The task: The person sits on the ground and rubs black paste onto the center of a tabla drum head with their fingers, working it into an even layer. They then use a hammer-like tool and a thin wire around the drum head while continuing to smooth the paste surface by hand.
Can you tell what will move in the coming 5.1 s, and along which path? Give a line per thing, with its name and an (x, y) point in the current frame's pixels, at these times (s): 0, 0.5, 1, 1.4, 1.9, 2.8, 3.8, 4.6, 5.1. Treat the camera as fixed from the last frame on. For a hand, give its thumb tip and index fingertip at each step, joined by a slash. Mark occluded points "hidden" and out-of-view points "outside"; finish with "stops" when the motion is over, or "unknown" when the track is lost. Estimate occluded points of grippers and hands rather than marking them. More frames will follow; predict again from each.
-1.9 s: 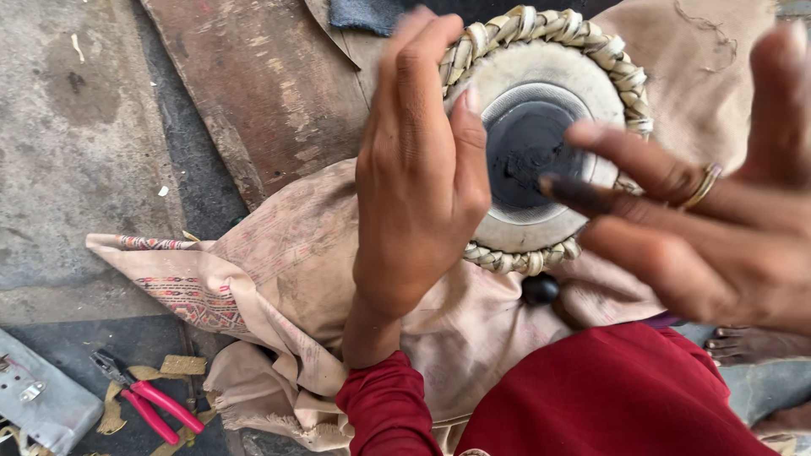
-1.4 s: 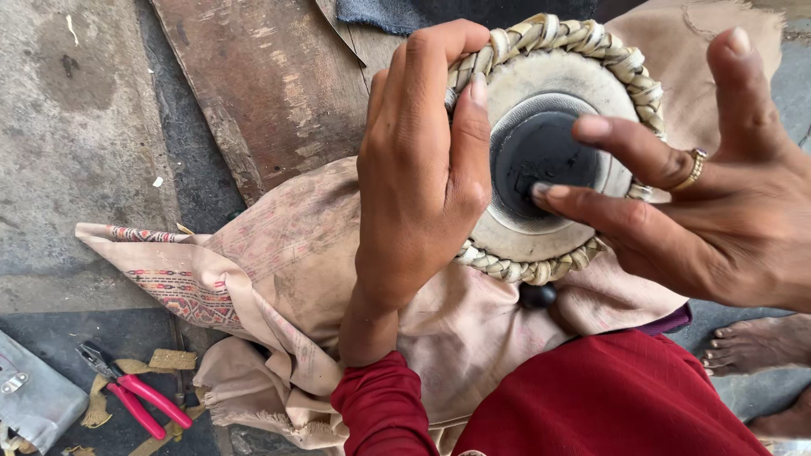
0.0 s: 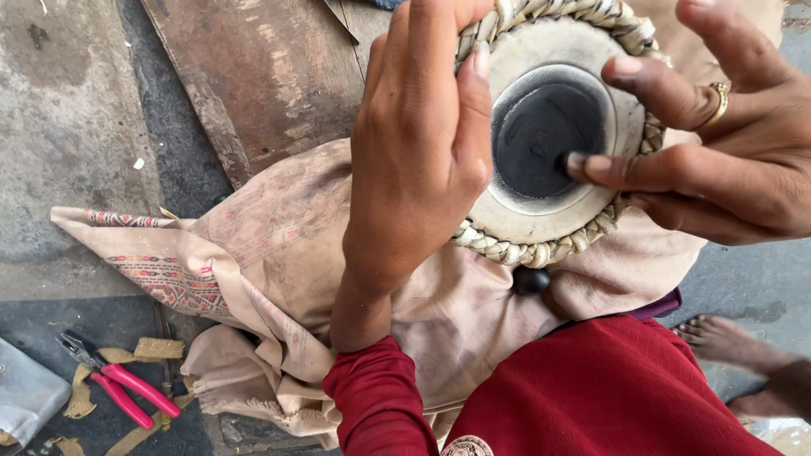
left hand: (468, 62)/(476, 20) (458, 77)/(474, 16) (457, 94)/(480, 26) (459, 84)/(474, 36) (444, 98)/(463, 28) (455, 81)/(470, 21) (422, 93)/(429, 36) (459, 48)/(470, 10) (465, 57)/(480, 16)
right hand: (626, 164)/(583, 148) (590, 174)/(573, 138) (607, 219)/(573, 197) (624, 179)/(587, 143) (586, 187)/(555, 174) (615, 176)/(591, 134) (625, 112)/(689, 51) (598, 186)/(586, 152) (596, 168)/(572, 128)

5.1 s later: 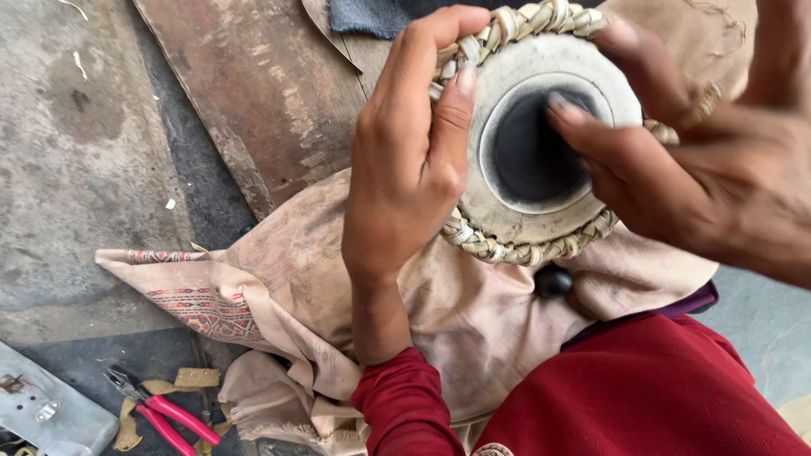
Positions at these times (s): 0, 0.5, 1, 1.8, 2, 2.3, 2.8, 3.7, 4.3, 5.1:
tabla drum with braided rim: (542, 134) (543, 131) (543, 135) (544, 136) (533, 122) (530, 126) (529, 128) (530, 131) (527, 131) (529, 120)
left hand: (463, 73)/(472, 35) (461, 78)/(471, 35) (456, 72)/(467, 38) (458, 63)/(470, 27) (426, 67)/(432, 40) (377, 79)/(377, 65) (447, 60)/(448, 40) (449, 63)/(453, 46) (444, 62)/(453, 38) (378, 100)/(376, 93)
right hand: (604, 163)/(575, 127) (586, 202)/(548, 188) (597, 192)/(584, 162) (622, 148)/(655, 97) (668, 88)/(763, 6) (634, 93)/(656, 16) (597, 191)/(548, 169) (576, 160)/(539, 134) (570, 205)/(538, 177) (622, 111)/(646, 53)

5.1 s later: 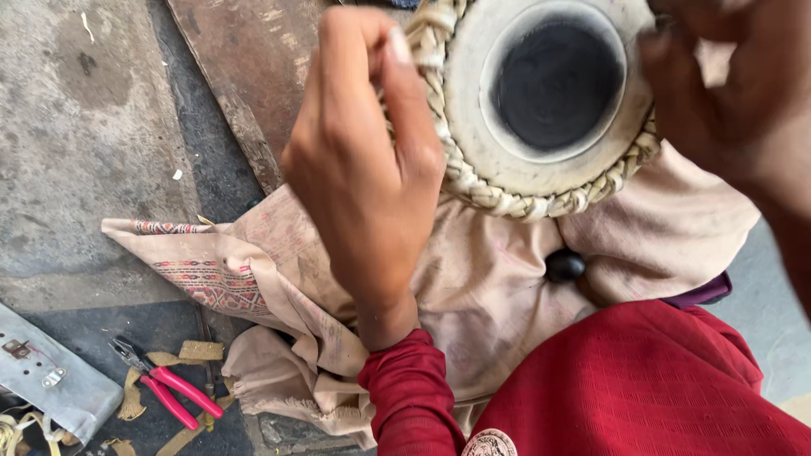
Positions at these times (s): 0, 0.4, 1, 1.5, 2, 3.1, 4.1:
left hand: (395, 56)/(393, 50) (467, 14)/outside (456, 6)/outside outside (435, 16)/outside (455, 18)/(458, 16) (416, 41)/(412, 16)
right hand: (648, 80)/(680, 12) (613, 142)/(575, 120) (598, 129)/(546, 102) (583, 174)/(565, 144) (596, 148)/(589, 112) (609, 133)/(564, 96) (653, 77)/outside

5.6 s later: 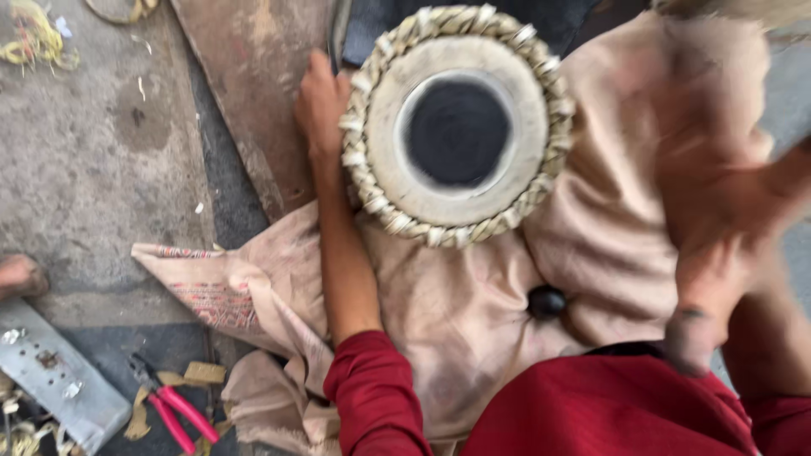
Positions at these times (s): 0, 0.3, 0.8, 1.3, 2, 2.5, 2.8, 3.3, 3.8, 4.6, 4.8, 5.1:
thin flexible metal scraper blade: (337, 30) (266, 57) (801, 177) (775, 194) (781, 160) (774, 192) (764, 158) (793, 213) (698, 269) (341, 83) (172, 69) (200, 122)
left hand: (349, 64)/(327, 60) (273, 108)/(259, 94) (670, 207)/(623, 170) (716, 257)/(661, 197) (633, 244)/(608, 209) (619, 251)/(602, 212) (605, 232)/(592, 190) (631, 244)/(605, 208) (669, 276)/(625, 237) (340, 227)/(334, 225) (200, 164)/(246, 186) (240, 255)/(273, 251)
right hand: (561, 167)/(604, 74) (545, 153)/(487, 118) outside outside/(797, 132) (718, 198)/outside (682, 216)/outside (679, 201)/(744, 128) (772, 256)/outside (720, 277)/(715, 220) unknown

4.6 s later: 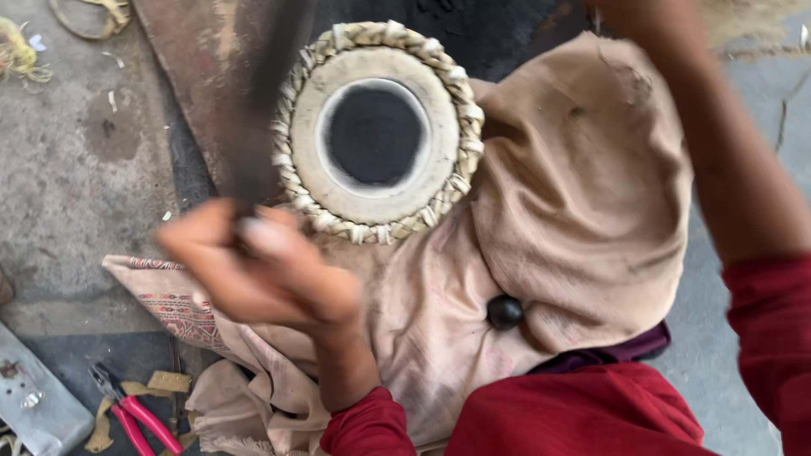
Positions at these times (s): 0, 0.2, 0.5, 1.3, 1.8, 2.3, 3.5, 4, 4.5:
thin flexible metal scraper blade: (269, 95) (109, 81) (137, 131) (474, 232) (432, 99) (420, 98) (374, 98) (411, 159) (414, 125)
left hand: (260, 228)/(268, 228) (133, 169)/(186, 192) (172, 257)/(214, 255) (372, 322)/(364, 293) (309, 201)/(297, 163) (316, 198)/(317, 146) (367, 241)/(325, 167) (378, 302)/(369, 219) (331, 250)/(342, 170)

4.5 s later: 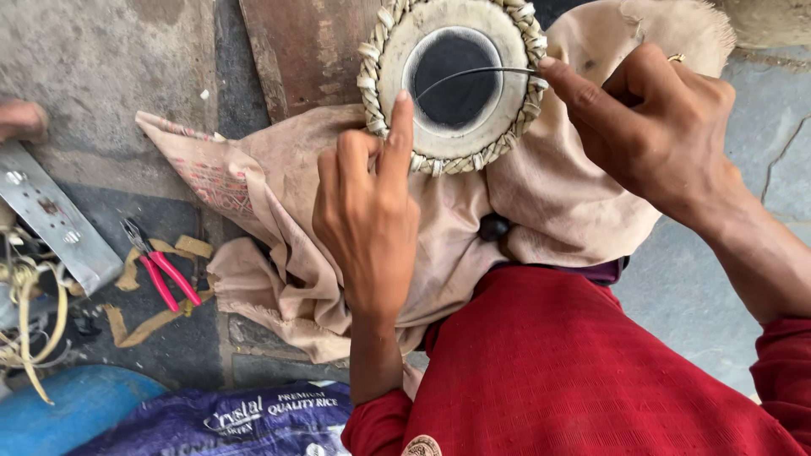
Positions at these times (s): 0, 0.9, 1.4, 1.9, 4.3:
thin flexible metal scraper blade: (479, 70) (494, 90) (498, 113) (501, 142) (510, 69)
left hand: (377, 165)/(408, 98) (388, 147)/(416, 106) (372, 143)/(408, 114) (399, 177)/(412, 154) (489, 197)/(489, 181)
right hand: (581, 98)/(550, 72) (606, 134)/(577, 104) (607, 195)/(578, 147) (620, 222)/(642, 178) outside

